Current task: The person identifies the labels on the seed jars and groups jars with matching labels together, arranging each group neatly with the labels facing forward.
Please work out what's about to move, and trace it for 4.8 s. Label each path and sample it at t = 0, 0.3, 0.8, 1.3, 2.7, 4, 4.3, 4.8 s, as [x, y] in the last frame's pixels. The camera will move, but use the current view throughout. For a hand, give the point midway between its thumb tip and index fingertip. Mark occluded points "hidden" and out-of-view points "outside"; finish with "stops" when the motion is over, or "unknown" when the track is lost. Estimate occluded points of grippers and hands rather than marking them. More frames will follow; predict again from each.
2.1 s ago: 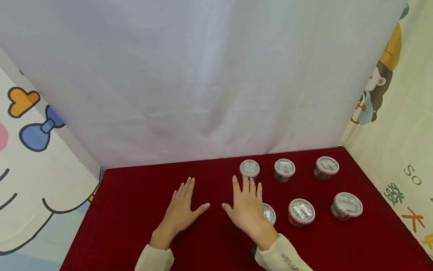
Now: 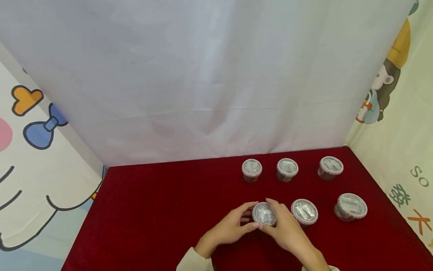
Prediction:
purple-labeled seed jar: [265, 216] [258, 214] [248, 210] [242, 205] [231, 202] [229, 202] [228, 201] [223, 202]
left hand: [254, 208] [248, 206] [241, 199] [235, 194] [224, 189] [219, 188] [219, 189] [215, 188]
right hand: [257, 208] [252, 205] [246, 198] [242, 193] [234, 188] [231, 186] [229, 186] [226, 185]

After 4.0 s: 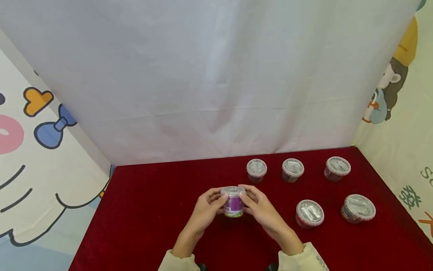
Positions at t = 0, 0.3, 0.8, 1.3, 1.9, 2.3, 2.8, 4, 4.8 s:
purple-labeled seed jar: [233, 202] [232, 201] [228, 201] [224, 201] [208, 195] [197, 192] [188, 190] [178, 186] [172, 183]
left hand: [224, 188] [223, 189] [220, 188] [216, 188] [202, 184] [191, 181] [182, 180] [171, 178] [166, 177]
right hand: [235, 186] [233, 186] [231, 185] [227, 185] [212, 182] [201, 178] [192, 177] [181, 175] [176, 175]

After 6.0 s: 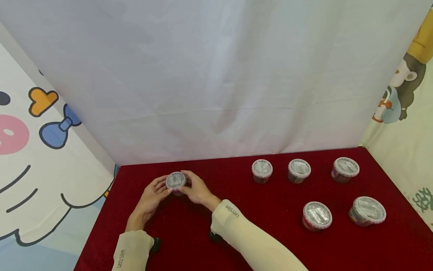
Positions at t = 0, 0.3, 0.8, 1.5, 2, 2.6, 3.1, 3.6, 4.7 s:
left hand: [171, 179] [170, 179] [166, 175] [182, 171] [201, 171] [216, 172] [222, 173] [230, 173] [243, 168]
right hand: [180, 177] [180, 177] [190, 173] [213, 164] [229, 161] [247, 159] [256, 159] [265, 161] [266, 167]

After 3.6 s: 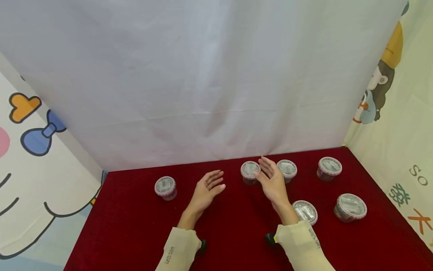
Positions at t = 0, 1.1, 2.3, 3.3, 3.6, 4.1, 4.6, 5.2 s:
red-labeled seed jar: [250, 172] [250, 172] [250, 173] [240, 178] [238, 182] [234, 184] [231, 187] [229, 189]
left hand: [219, 175] [233, 170] [240, 170] [231, 171] [229, 173] [226, 176] [223, 177] [222, 179]
right hand: [253, 163] [255, 168] [251, 169] [242, 171] [240, 173] [235, 174] [233, 176] [231, 177]

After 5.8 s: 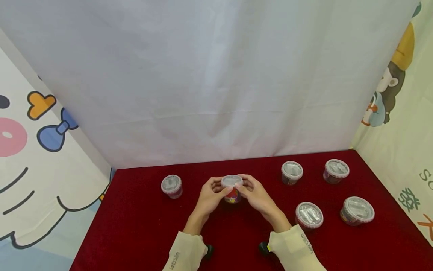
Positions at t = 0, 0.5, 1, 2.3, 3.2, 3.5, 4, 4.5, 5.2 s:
red-labeled seed jar: [232, 189] [231, 190] [230, 190] [228, 189] [225, 189] [222, 187] [216, 183] stops
left hand: [225, 179] [224, 179] [222, 180] [221, 179] [216, 179] [214, 178] [209, 177] [206, 178] [205, 178]
right hand: [233, 177] [233, 177] [231, 177] [229, 176] [227, 176] [224, 175] [219, 174] stops

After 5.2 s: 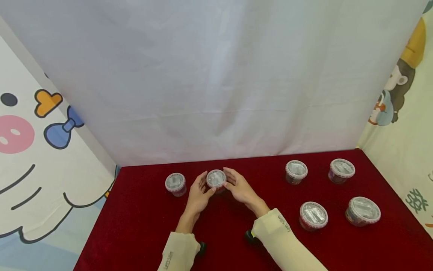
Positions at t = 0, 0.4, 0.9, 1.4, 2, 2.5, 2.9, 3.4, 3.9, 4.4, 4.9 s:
red-labeled seed jar: [313, 216] [313, 216] [313, 216] [313, 216] [313, 216] [313, 216] [313, 216] [313, 216] [310, 216] [285, 210] [268, 202]
left hand: [209, 177] [219, 174] [239, 180] [256, 189] [272, 196] [285, 202] [291, 205] [296, 206] [297, 207] [274, 198] [258, 190]
right hand: [221, 173] [230, 169] [247, 170] [264, 172] [287, 177] [304, 188] [310, 197] [308, 205] [304, 204] [283, 197] [266, 190]

